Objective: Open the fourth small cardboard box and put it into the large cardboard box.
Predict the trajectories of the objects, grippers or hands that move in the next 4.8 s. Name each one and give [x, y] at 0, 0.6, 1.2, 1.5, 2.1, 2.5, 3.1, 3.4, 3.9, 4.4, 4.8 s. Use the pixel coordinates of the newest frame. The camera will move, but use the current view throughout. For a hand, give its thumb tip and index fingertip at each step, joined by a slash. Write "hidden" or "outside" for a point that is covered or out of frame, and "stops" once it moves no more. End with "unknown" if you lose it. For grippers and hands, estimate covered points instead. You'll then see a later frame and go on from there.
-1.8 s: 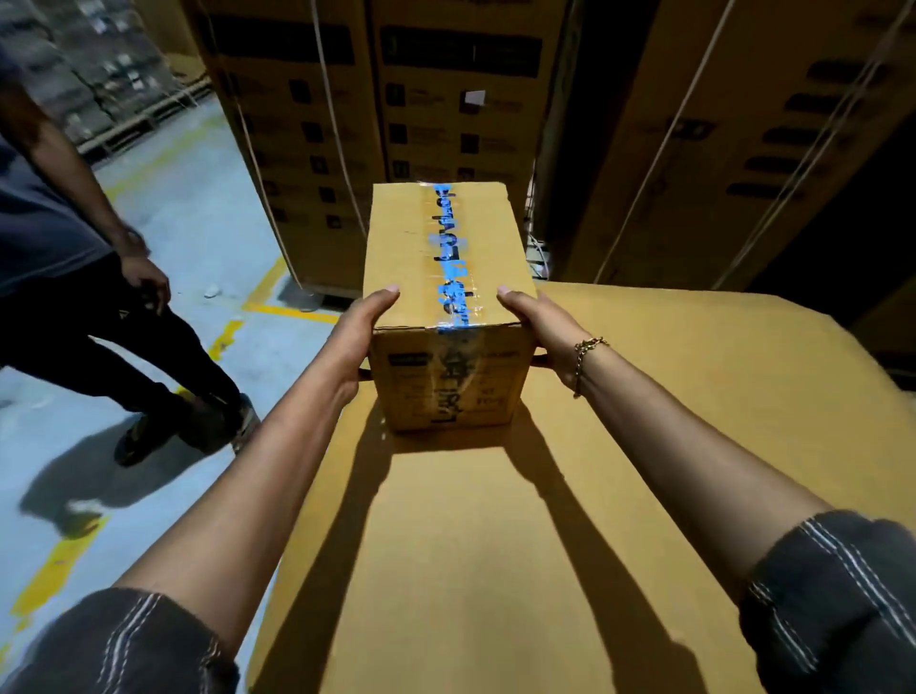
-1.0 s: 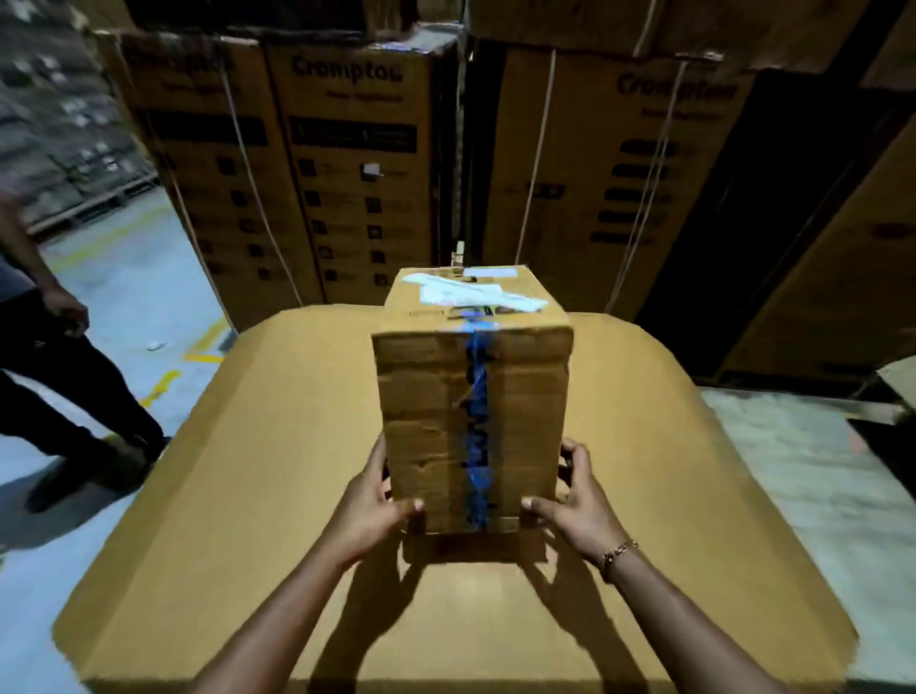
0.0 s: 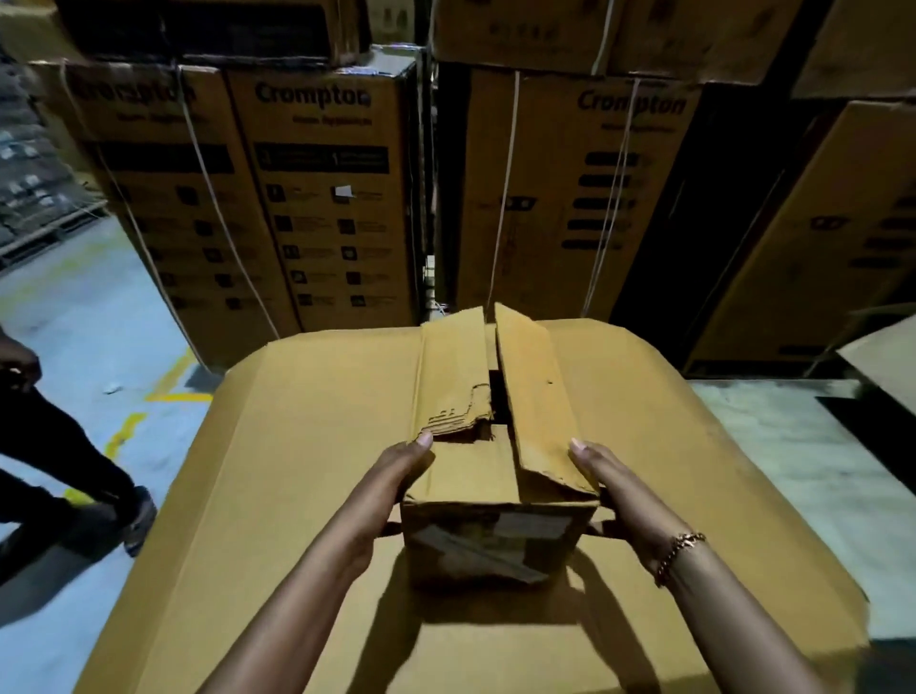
small brown cardboard box: [495, 451] [611, 407] outside outside outside outside outside outside outside outside outside
left hand: [432, 433]/[431, 439] [550, 420]/[523, 394] outside outside outside outside outside outside outside outside outside
right hand: [570, 443]/[558, 447] [664, 504]/[690, 450] outside outside outside outside outside outside outside outside outside

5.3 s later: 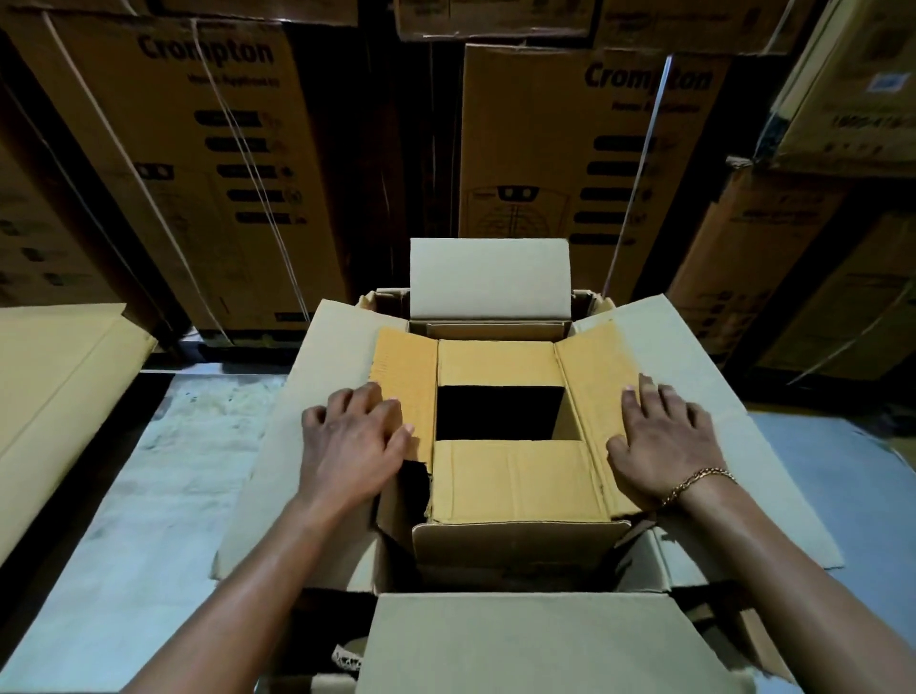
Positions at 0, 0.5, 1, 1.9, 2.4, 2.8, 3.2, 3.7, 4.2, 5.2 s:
small brown cardboard box: [505, 429] [506, 429] [513, 462] [502, 424] [500, 411] [500, 418] [500, 418] [511, 417] [522, 474] [509, 414]
left hand: [408, 424]/[395, 396] [445, 427]/[443, 407] [506, 585]/[473, 511] [472, 440]/[453, 400] [450, 301]/[433, 317] [450, 305]/[430, 329] [449, 308]/[428, 311] [479, 367]/[458, 323] [527, 618]/[502, 535] [480, 376]/[459, 317]
right hand: [611, 433]/[628, 385] [565, 423]/[559, 441] [578, 553]/[576, 524] [538, 386]/[555, 358] [541, 300]/[560, 318] [536, 305]/[561, 331] [533, 307]/[557, 315] [549, 467]/[550, 454] [559, 586]/[562, 548] [530, 371]/[545, 320]

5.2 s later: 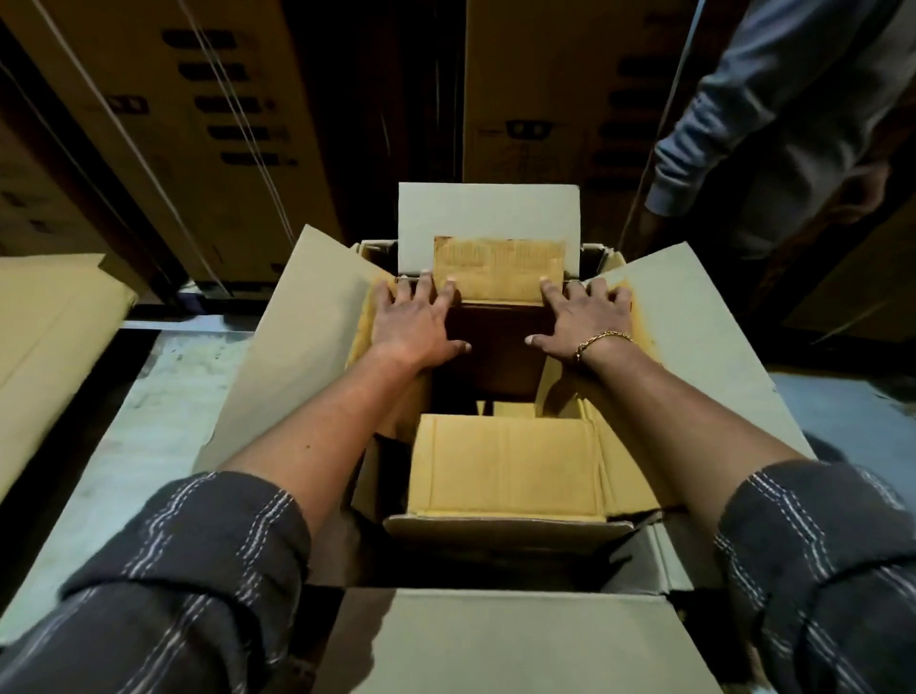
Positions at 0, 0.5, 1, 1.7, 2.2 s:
small brown cardboard box: [501, 384] [499, 388] [499, 425] [493, 423] [505, 402]
left hand: [470, 342]/[449, 274] [475, 363]/[442, 288] [474, 366]/[445, 295] [469, 362]/[447, 294] [438, 375]/[416, 305]
right hand: [526, 336]/[546, 278] [522, 381]/[553, 309] [576, 555]/[570, 421] [565, 542]/[567, 410] [587, 476]/[594, 367]

